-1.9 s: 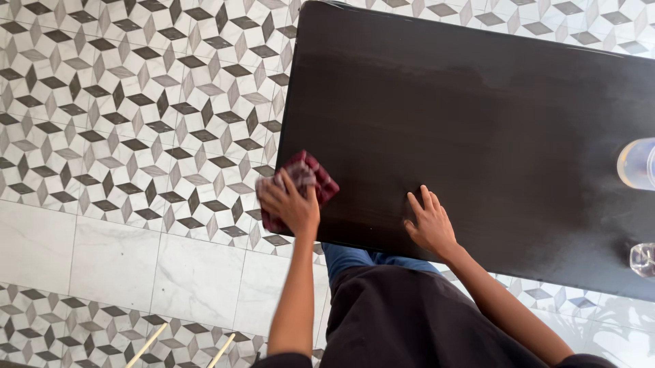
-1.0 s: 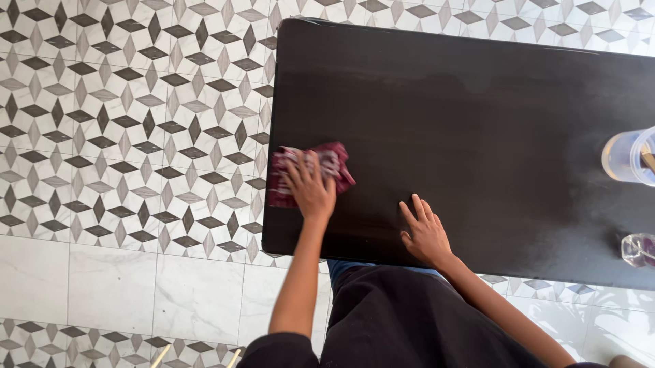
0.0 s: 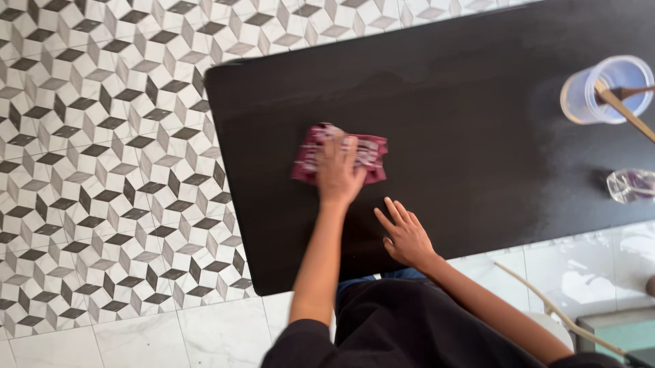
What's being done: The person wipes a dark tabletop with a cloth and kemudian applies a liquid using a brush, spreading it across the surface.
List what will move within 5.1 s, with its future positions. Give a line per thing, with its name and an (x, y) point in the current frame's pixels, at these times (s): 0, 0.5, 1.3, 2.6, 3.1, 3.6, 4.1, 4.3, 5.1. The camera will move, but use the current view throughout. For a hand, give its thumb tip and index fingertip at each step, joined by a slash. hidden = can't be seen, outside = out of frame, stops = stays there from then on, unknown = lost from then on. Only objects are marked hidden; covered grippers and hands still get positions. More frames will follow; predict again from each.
maroon plaid cloth: (340, 156) (259, 205) (359, 220) (382, 204) (363, 237) (420, 238) (378, 197) (416, 216) (431, 175)
left hand: (362, 167)/(353, 137) (280, 206)/(255, 192) (353, 224)/(344, 202) (370, 207)/(361, 185) (349, 246)/(334, 228) (408, 241)/(400, 219) (365, 213)/(345, 196) (404, 230)/(387, 212) (419, 187)/(402, 166)
right hand: (385, 239)/(378, 209) (379, 236)/(373, 207) (355, 243)/(362, 217) (376, 220)/(381, 195) (359, 262)/(358, 234) (419, 260)/(424, 234) (380, 218)/(374, 193) (416, 239)/(412, 213) (436, 194)/(431, 166)

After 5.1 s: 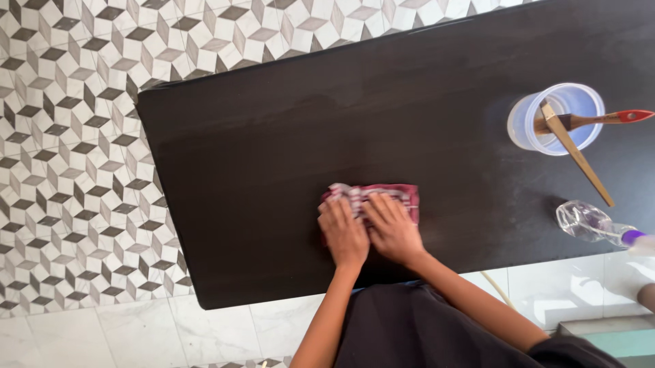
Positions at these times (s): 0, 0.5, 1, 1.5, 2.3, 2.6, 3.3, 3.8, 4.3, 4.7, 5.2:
maroon plaid cloth: (369, 210) (350, 143) (385, 157) (351, 178) (377, 177) (396, 157) (424, 207) (427, 242) (453, 236) (478, 255) (496, 223)
left hand: (360, 219)/(342, 199) (340, 160)/(316, 145) (379, 167)/(374, 139) (344, 198)/(327, 178) (367, 193)/(356, 169) (384, 172)/(378, 145) (413, 216)/(407, 191) (417, 256)/(406, 234) (439, 250)/(432, 230) (469, 268)/(465, 245) (481, 243)/(474, 220)
right hand: (372, 230)/(367, 202) (352, 164)/(342, 137) (384, 170)/(383, 140) (349, 201)/(339, 177) (374, 198)/(368, 169) (396, 175)/(394, 146) (424, 224)/(423, 196) (425, 263)/(421, 238) (448, 255)/(445, 229) (478, 275)/(480, 249) (492, 244)/(489, 217)

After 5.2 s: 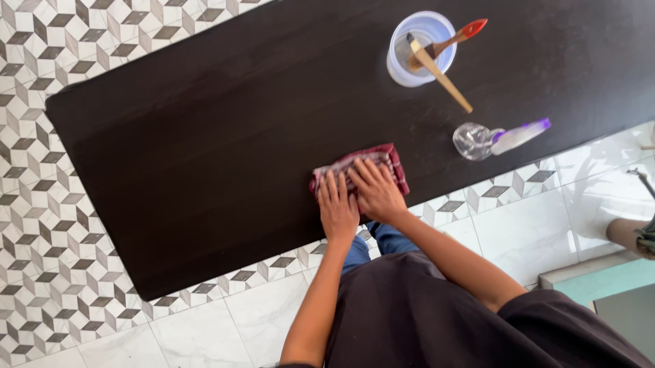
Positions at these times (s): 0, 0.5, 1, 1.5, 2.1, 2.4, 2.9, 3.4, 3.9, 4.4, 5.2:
maroon plaid cloth: (360, 175) (386, 158) (378, 173) (345, 145) (335, 126) (325, 143) (301, 101) (319, 161) (345, 204) (350, 205) (340, 209)
left hand: (353, 196)/(340, 176) (379, 176)/(368, 153) (372, 194)/(360, 171) (344, 170)/(329, 148) (334, 150)/(320, 127) (328, 168)/(312, 146) (301, 128)/(285, 106) (316, 185)/(301, 163) (337, 220)/(326, 196) (341, 224)/(329, 202) (340, 210)/(317, 198)
right hand: (362, 195)/(352, 170) (388, 175)/(381, 149) (382, 193)/(371, 166) (352, 165)/(339, 140) (342, 145)/(330, 118) (335, 164)/(321, 139) (309, 123)/(294, 99) (327, 182)/(313, 158) (351, 221)/(340, 195) (392, 230)/(388, 214) (509, 241)/(499, 233)

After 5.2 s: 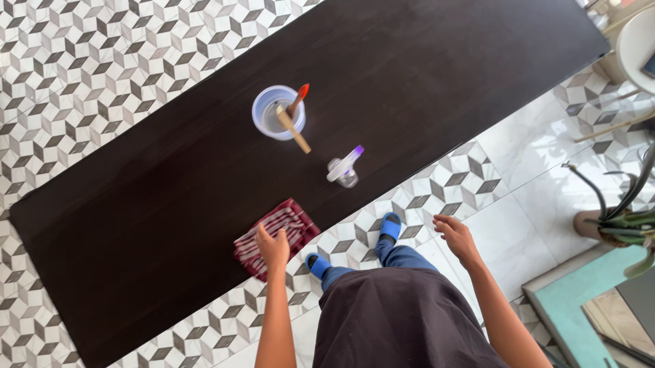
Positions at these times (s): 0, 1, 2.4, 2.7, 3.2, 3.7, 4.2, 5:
translucent plastic cup: (278, 112) (277, 92) (317, 95) (319, 96) (367, 89) (426, 84) (432, 86) (452, 49)
clear spray bottle with purple nozzle: (345, 170) (345, 170) (323, 160) (319, 153) (322, 147) (355, 88) (393, 36) (407, 16)
paintbrush with red-tipped handle: (295, 104) (295, 104) (330, 87) (332, 88) (382, 81) (445, 76) (454, 74) (498, 19)
long plain wooden brush: (293, 129) (293, 129) (324, 109) (326, 109) (376, 102) (438, 95) (453, 92) (463, 51)
left hand: (280, 229)/(259, 222) (276, 114)/(255, 120) (326, 185)/(310, 156) (344, 176)/(315, 145) (338, 164)/(325, 150) (365, 112)/(352, 97) (397, 63)/(384, 47) (306, 174)/(285, 164)
right hand: (441, 223)/(435, 217) (406, 153)/(403, 151) (340, 101)/(345, 98) (342, 102)/(344, 96) (392, 96)/(391, 94) (450, 94)/(449, 94) (459, 88)/(463, 89) (504, 42)/(507, 36)

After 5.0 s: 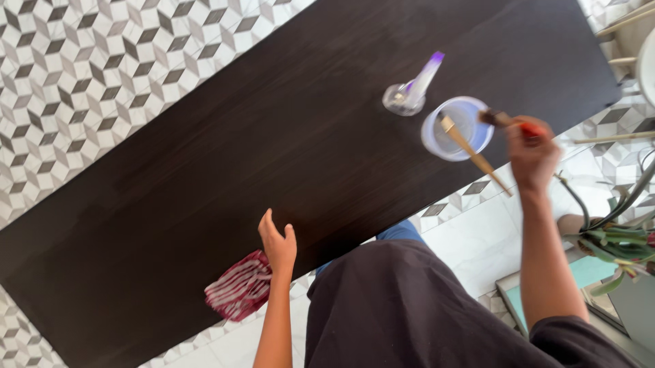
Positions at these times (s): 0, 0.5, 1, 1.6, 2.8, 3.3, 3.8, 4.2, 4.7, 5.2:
maroon plaid cloth: (241, 286) (241, 277) (241, 274) (235, 279) (241, 275) (246, 275) (244, 276) (246, 276) (250, 277) (255, 277)
paintbrush with red-tipped handle: (511, 123) (480, 135) (286, 172) (218, 177) (362, 116) (208, 189) (258, 160) (352, 119) (376, 106) (400, 161)
left hand: (288, 225)/(267, 210) (270, 258)/(230, 263) (273, 267)/(241, 261) (272, 269)/(241, 263) (271, 270)/(239, 264) (277, 269)/(244, 262) (274, 271)/(241, 265) stops
right hand: (514, 127)/(519, 120) (506, 139)/(495, 140) (297, 166)/(292, 166) (215, 176)/(216, 176) (372, 114)/(373, 111) (205, 192)/(207, 190) (260, 163)/(261, 160) (359, 120)/(361, 117) (380, 116)/(382, 105) (409, 174)/(401, 161)

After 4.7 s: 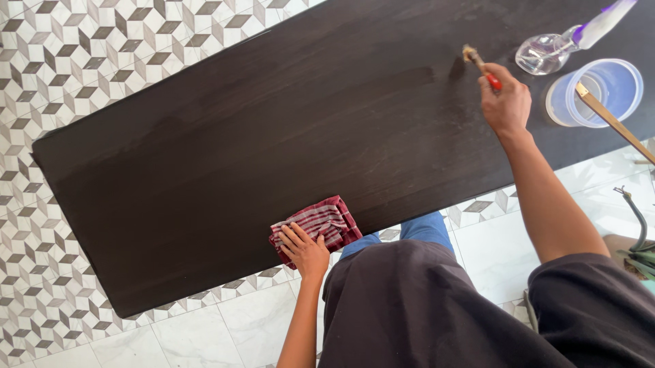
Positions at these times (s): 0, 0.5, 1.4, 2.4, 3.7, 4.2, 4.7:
paintbrush with red-tipped handle: (482, 66) (493, 130) (541, 209) (391, 151) (369, 238) (379, 244) (437, 222)
right hand: (482, 79)/(487, 67) (497, 146)/(490, 131) (545, 225)/(542, 207) (396, 162)/(384, 144) (377, 251)/(374, 243) (385, 253)/(379, 239) (446, 226)/(442, 218)

